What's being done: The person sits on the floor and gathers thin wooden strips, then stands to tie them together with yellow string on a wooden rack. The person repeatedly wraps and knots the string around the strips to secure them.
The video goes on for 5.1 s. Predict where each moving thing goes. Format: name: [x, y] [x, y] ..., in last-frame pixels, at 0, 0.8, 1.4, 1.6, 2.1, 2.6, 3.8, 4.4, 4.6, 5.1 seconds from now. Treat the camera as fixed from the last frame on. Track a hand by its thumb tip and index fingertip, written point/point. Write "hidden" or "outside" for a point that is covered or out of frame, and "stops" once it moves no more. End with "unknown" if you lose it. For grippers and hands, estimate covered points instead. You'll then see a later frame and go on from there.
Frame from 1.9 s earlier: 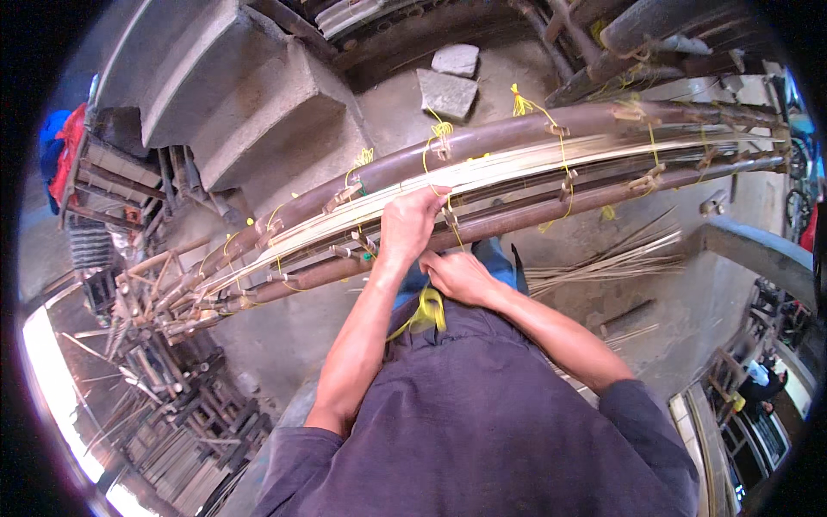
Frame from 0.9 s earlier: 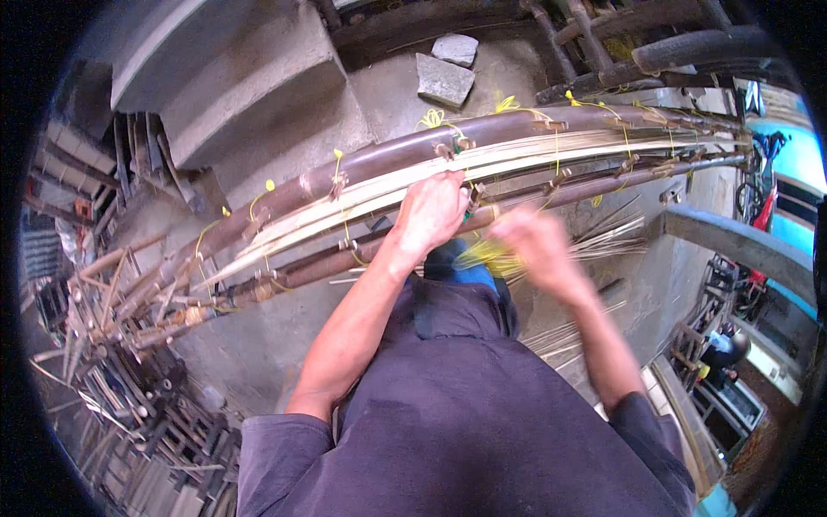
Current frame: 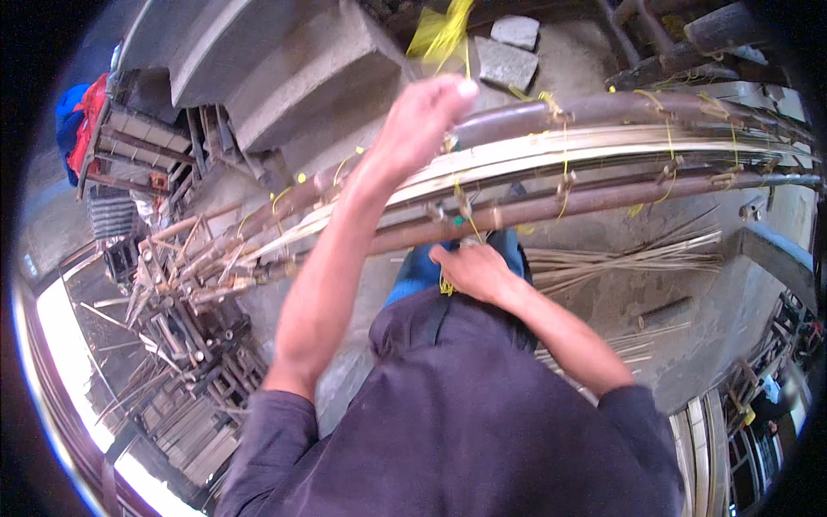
yellow string: hidden [236, 221] [350, 232] [340, 220] [348, 225] hidden hidden hidden hidden hidden
yellow string: hidden [232, 261] [272, 259] [283, 259] [307, 258] [258, 232] [250, 274] [250, 274] [250, 274] hidden
yellow string: hidden [232, 261] [232, 261] [232, 261] [232, 261] [232, 261] [226, 267] [244, 276] [238, 267] hidden
left hand: [463, 94]/[460, 113] [350, 225]/[351, 210] [338, 212]/[350, 217] [344, 125]/[343, 141] [278, 197]/[287, 188] [315, 239]/[316, 235] [265, 258]/[265, 253] [238, 260]/[249, 258] [228, 191]/[233, 202] [260, 166]/[263, 154]
right hand: [448, 267]/[444, 257] [255, 264]/[260, 248] [347, 285]/[347, 277] [366, 297]/[361, 290] [317, 295]/[322, 293] [251, 186]/[258, 171] [207, 265]/[209, 258] [267, 305]/[277, 305] [271, 314]/[281, 314] [445, 360]/[453, 355]

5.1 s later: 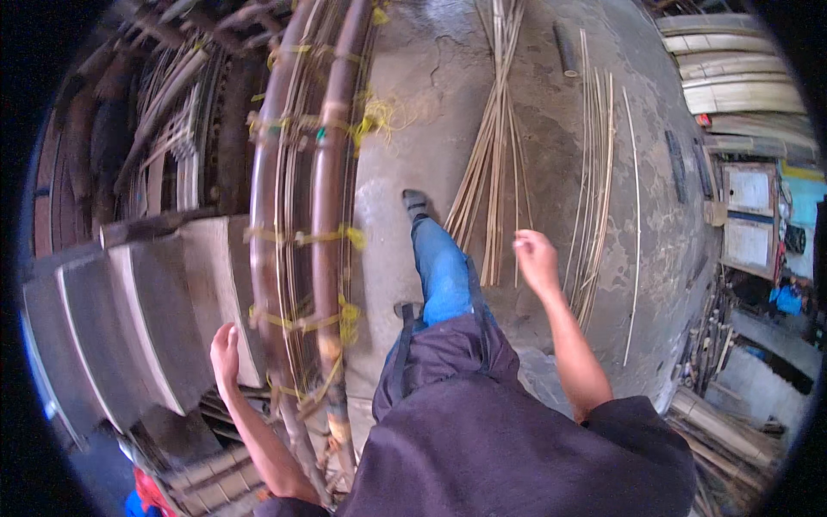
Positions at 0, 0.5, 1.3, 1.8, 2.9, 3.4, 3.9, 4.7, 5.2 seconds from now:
long thin bamboo strip: hidden hidden [511, 86] outside hidden hidden hidden outside outside
left hand: [234, 330]/[231, 326] [333, 102]/[306, 114] [441, 169]/[426, 151] [382, 90]/[395, 99] unknown
right hand: [512, 246]/[511, 238] [497, 171]/[499, 177] [510, 140]/[510, 144] [470, 77]/[476, 68] unknown

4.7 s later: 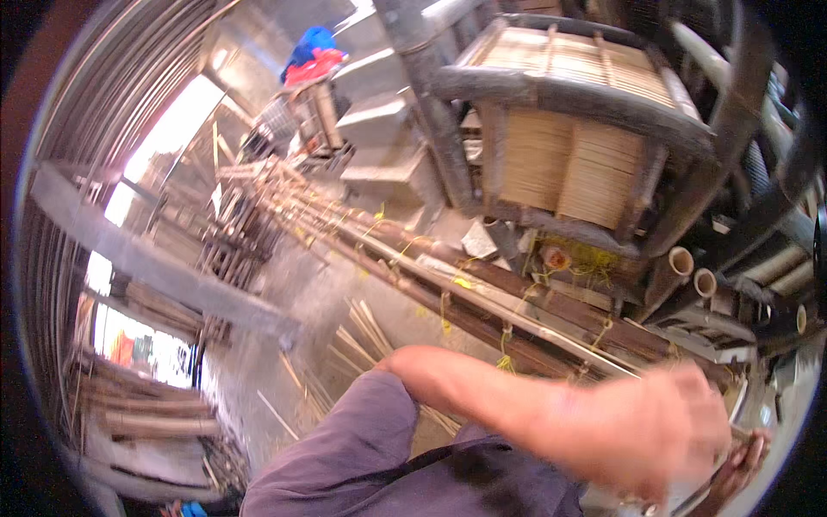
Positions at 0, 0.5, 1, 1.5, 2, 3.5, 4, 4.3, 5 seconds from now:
long thin bamboo strip: [498, 310] [577, 321] [538, 321] [546, 323] [548, 318] [571, 337] [485, 274] stops
yellow string: hidden [679, 371] [679, 371] [643, 360] [648, 391] [665, 368] stops
yellow string: hidden hidden [716, 396] [716, 396] [716, 396] [712, 440] [719, 396] stops
yellow string: hidden hidden hidden hidden [583, 341] [583, 341] [583, 341] [583, 341] [598, 325]
left hand: [659, 480]/[680, 448] [631, 348]/[617, 345] [640, 368]/[641, 364] [644, 378]/[644, 374] [650, 375]/[649, 372] [703, 397]/[701, 391] [728, 325]/[718, 338] [649, 252]/[643, 253] [596, 351]/[594, 346]
right hand: [741, 441]/[753, 423] [758, 386]/[736, 394] [589, 465]/[603, 453] [669, 354]/[672, 342] [617, 410]/[617, 402] [713, 407]/[710, 400] [646, 457]/[649, 444] [582, 455]/[591, 431] [608, 285]/[613, 285]

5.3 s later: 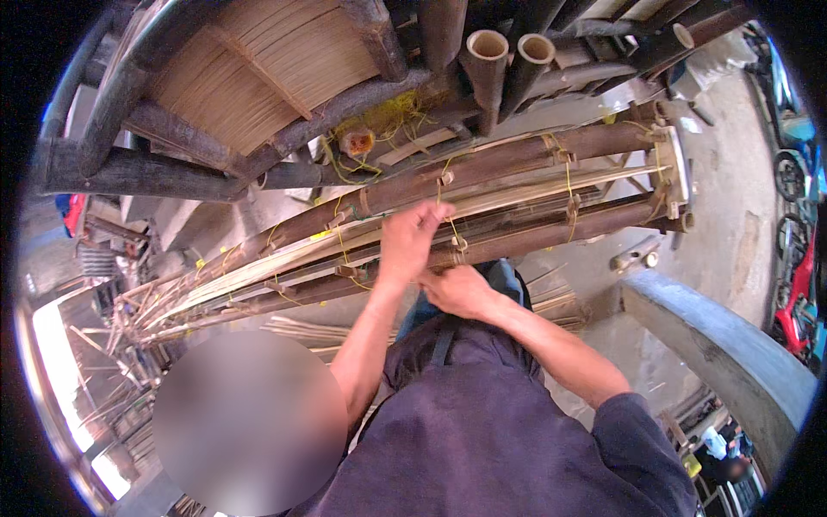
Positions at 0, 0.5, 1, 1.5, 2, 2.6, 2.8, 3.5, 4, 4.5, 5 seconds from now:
yellow string: [452, 226] [436, 213] [436, 213] [436, 213] [436, 213] hidden hidden hidden hidden hidden hidden
yellow string: [342, 246] [342, 246] [340, 257] [338, 267] [332, 241] [270, 271] [247, 283] [247, 283] hidden hidden hidden
yellow string: hidden hidden [272, 276] [272, 276] [259, 271] [246, 264] [277, 255] [280, 259] [285, 261] stops
yellow string: hidden hidden hidden hidden hidden [232, 292] [232, 292] [232, 292] [232, 292] [232, 292] [201, 287]
left hand: [452, 208]/[451, 209] [392, 117]/[392, 124] [351, 248]/[351, 247] [348, 245]/[350, 240] [327, 160]/[334, 166] [289, 268]/[293, 265] [294, 266]/[297, 262] [278, 197]/[288, 200] [191, 259]/[200, 256] [194, 288]/[199, 285] [243, 287]/[245, 282]
right hand: [427, 292]/[423, 287] [437, 344]/[419, 304] [261, 271]/[262, 256] [345, 312]/[343, 303] [355, 350]/[336, 328] [220, 251]/[224, 238] [264, 207]/[269, 201] [278, 301]/[277, 289] [284, 262]/[293, 256] [294, 327]/[308, 315] [171, 282]/[181, 271]

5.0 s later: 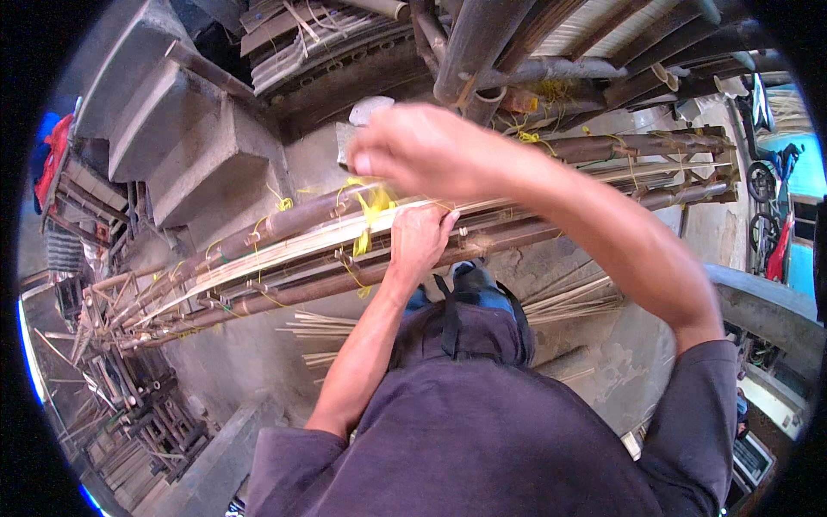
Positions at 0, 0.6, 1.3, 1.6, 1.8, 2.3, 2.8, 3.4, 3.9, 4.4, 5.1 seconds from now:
yellow string: hidden hidden hidden [267, 262] [267, 262] [267, 262] [267, 262] [267, 262] [267, 262] [267, 262] [257, 239]
yellow string: [388, 204] [459, 223] [450, 209] [450, 209] [450, 209] [450, 209] [450, 209] [450, 209] hidden hidden hidden
yellow string: hidden hidden [370, 246] [370, 246] [377, 249] [367, 272] [333, 198] [345, 251] [346, 233] stops
left hand: [454, 217]/[446, 214] [461, 161]/[458, 180] [325, 154]/[329, 153] [340, 247]/[344, 232] [344, 246]/[347, 225] [357, 248]/[363, 237] [359, 242]/[357, 240] [360, 153]/[360, 173] [237, 183]/[248, 174] [242, 246]/[251, 240] [281, 266]/[283, 265]
right hand: [383, 166]/[394, 157] [429, 298]/[424, 292] [413, 315]/[413, 304] [344, 262]/[347, 263] [354, 284]/[354, 285] [356, 287]/[360, 293] [324, 170]/[330, 163] [348, 313]/[345, 306] [295, 238]/[305, 236] [315, 254]/[322, 252] [259, 207]/[274, 199]

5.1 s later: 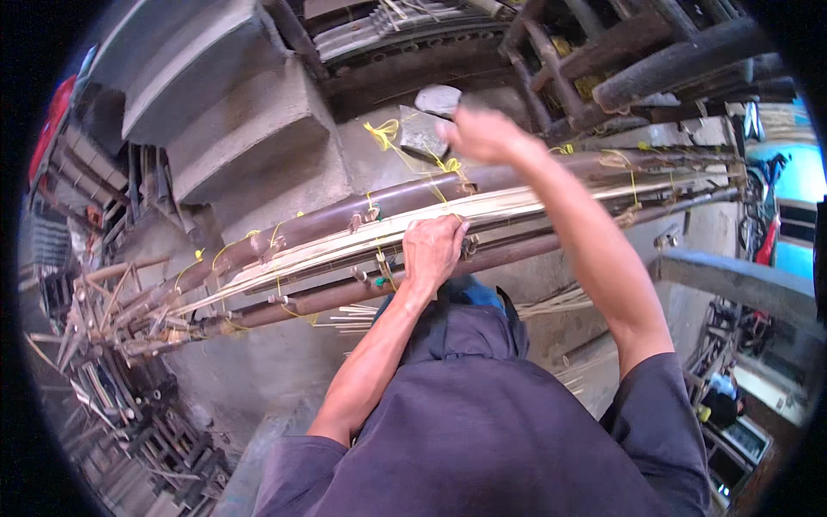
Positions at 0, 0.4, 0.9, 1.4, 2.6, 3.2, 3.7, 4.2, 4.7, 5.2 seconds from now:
yellow string: [437, 191] [460, 232] [459, 217] [459, 217] [459, 217] [459, 217] [459, 217] [459, 217] hidden hidden
yellow string: [379, 246] [379, 246] [379, 246] [324, 224] [361, 248] [361, 248] [361, 248] [361, 248] [361, 248] hidden
yellow string: hidden hidden hidden [267, 286] [267, 286] [300, 282] [270, 253] [279, 288] [317, 273] hidden
yellow string: hidden hidden hidden hidden hidden [209, 303] [209, 303] [231, 298] [249, 294] [193, 288]
left hand: [472, 222]/[463, 223] [466, 202]/[462, 209] [401, 133]/[398, 142] [368, 243]/[366, 240] [319, 175]/[323, 168] [222, 216]/[225, 205] [292, 272]/[292, 266] [267, 214]/[271, 229] [214, 208]/[221, 200] [236, 292]/[237, 290]
right hand: [441, 156]/[452, 152] [418, 301]/[415, 297] [428, 344]/[416, 303] [290, 215]/[293, 202] [435, 277]/[433, 294] [301, 326]/[307, 318] [258, 212]/[275, 195] [283, 345]/[280, 339] [257, 341]/[267, 328] [186, 257]/[191, 237]

